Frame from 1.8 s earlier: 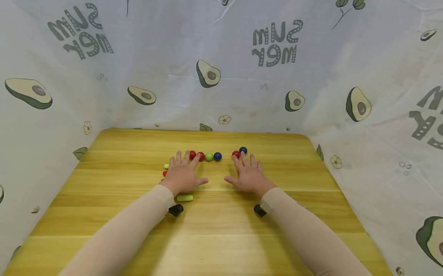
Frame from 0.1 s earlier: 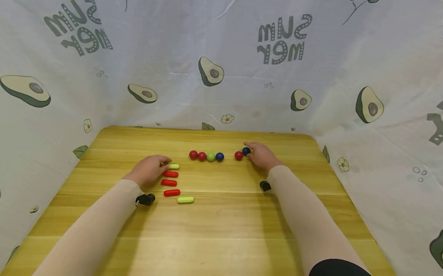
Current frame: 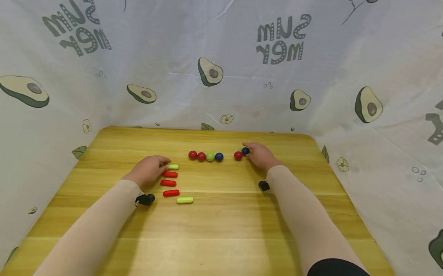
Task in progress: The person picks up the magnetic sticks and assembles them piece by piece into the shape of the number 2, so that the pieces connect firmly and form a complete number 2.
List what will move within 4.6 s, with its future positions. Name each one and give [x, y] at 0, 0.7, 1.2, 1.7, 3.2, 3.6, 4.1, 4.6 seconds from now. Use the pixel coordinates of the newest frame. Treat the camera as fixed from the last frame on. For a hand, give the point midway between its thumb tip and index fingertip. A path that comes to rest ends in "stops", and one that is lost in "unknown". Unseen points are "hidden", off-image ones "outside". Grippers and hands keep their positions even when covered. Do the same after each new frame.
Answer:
blue magnetic ball: [246, 151] [247, 153] [254, 159] [250, 165] [237, 168] [237, 168] [237, 168] [243, 168]
yellow-green magnetic stick: [172, 166] [171, 166] [172, 162] [188, 165] [225, 169] [226, 169] [226, 169] [231, 168]
left hand: [176, 166] [175, 167] [177, 165] [193, 166] [230, 168] [231, 168] [231, 169] [212, 155]
right hand: [253, 150] [253, 152] [260, 159] [256, 167] [241, 170] [241, 171] [241, 171] [247, 170]

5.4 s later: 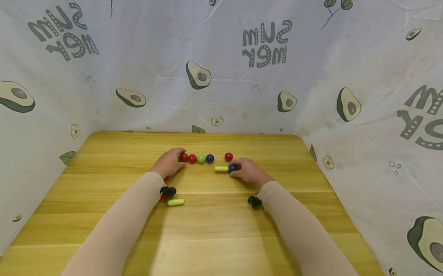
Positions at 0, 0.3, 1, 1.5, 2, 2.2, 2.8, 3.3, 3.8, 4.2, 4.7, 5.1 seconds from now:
red magnetic ball: [183, 157] [183, 157] [180, 158] [178, 160] [178, 160] [178, 160] [189, 164] [204, 191] [203, 189] [200, 179] [206, 174] [207, 174]
left hand: [193, 158] [194, 158] [191, 158] [188, 160] [187, 160] [187, 160] [200, 164] [216, 192] [215, 191] [211, 181] [217, 176] [217, 176]

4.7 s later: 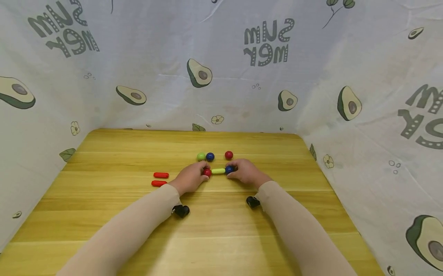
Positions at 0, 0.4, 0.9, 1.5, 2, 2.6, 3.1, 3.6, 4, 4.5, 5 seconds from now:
red magnetic ball: [190, 167] [190, 167] [190, 167] [190, 167] [190, 167] [190, 167] [187, 183] [184, 182] [183, 191] [183, 191] [183, 202]
left hand: [218, 175] [218, 175] [218, 172] [211, 176] [198, 180] [190, 189] [189, 187] [186, 186] [184, 185] [185, 180] [194, 206]

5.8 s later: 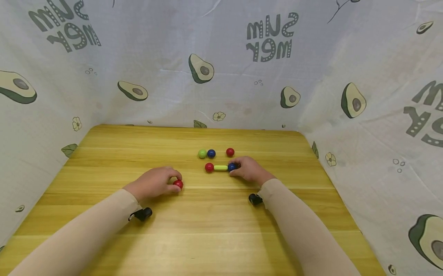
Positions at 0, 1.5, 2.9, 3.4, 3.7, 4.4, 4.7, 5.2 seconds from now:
yellow-green magnetic stick: hidden hidden [215, 178] [225, 179] [227, 178] stops
left hand: [188, 188] [188, 179] [225, 182] [236, 182] [238, 180] [239, 179] [239, 179] [225, 177]

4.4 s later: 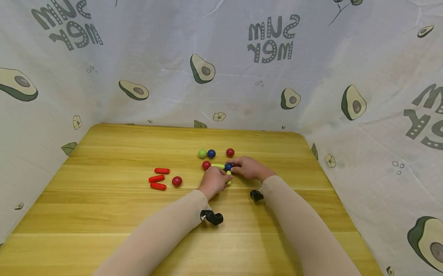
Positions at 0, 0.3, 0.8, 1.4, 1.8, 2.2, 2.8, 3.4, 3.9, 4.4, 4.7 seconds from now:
red magnetic ball: [177, 181] [177, 181] [177, 181] [176, 180] [177, 181] [182, 183] [201, 187] [220, 189] [226, 189] stops
left hand: [239, 179] [239, 179] [225, 177] [187, 182] [188, 183] [192, 185] [212, 190] [231, 191] [236, 191] stops

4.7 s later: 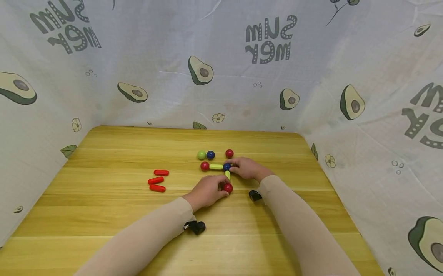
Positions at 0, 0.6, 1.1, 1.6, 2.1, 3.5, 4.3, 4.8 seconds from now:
left hand: [238, 191] [238, 191] [238, 191] [239, 191] [239, 191] [239, 191] [200, 159] [170, 170]

